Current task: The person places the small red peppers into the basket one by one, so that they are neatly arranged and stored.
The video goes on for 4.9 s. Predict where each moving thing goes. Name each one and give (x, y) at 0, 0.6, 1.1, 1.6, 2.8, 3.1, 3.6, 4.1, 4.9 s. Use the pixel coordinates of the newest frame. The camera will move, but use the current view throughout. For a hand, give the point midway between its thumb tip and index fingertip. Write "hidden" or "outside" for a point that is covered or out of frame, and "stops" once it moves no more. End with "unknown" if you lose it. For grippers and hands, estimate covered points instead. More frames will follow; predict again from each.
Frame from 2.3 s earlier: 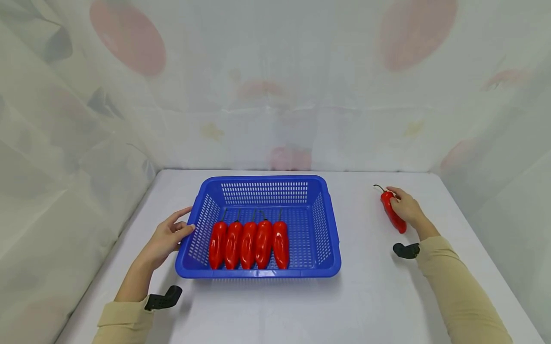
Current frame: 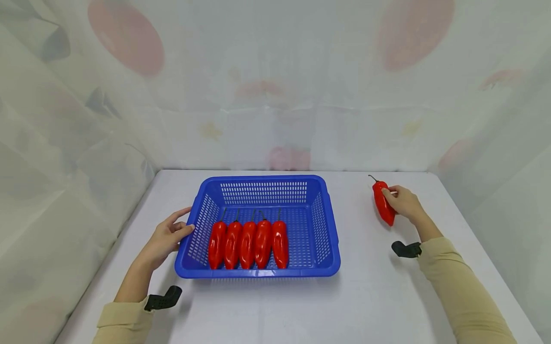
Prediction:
small red pepper: (383, 203) (376, 195) (365, 189) (353, 184) (315, 190) (309, 195) (301, 204) (296, 213) (294, 223)
right hand: (381, 191) (373, 183) (362, 174) (347, 167) (308, 174) (300, 178) (291, 190) (285, 199) (284, 209)

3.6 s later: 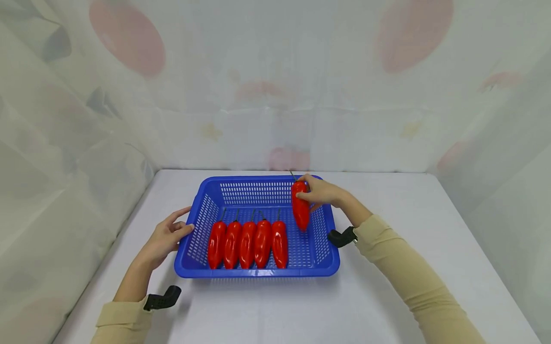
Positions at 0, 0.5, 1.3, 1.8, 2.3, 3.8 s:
small red pepper: (300, 204) (295, 213) (294, 223) (293, 226) (293, 233) (294, 245)
right hand: (291, 190) (285, 199) (284, 209) (284, 210) (286, 216) (285, 228)

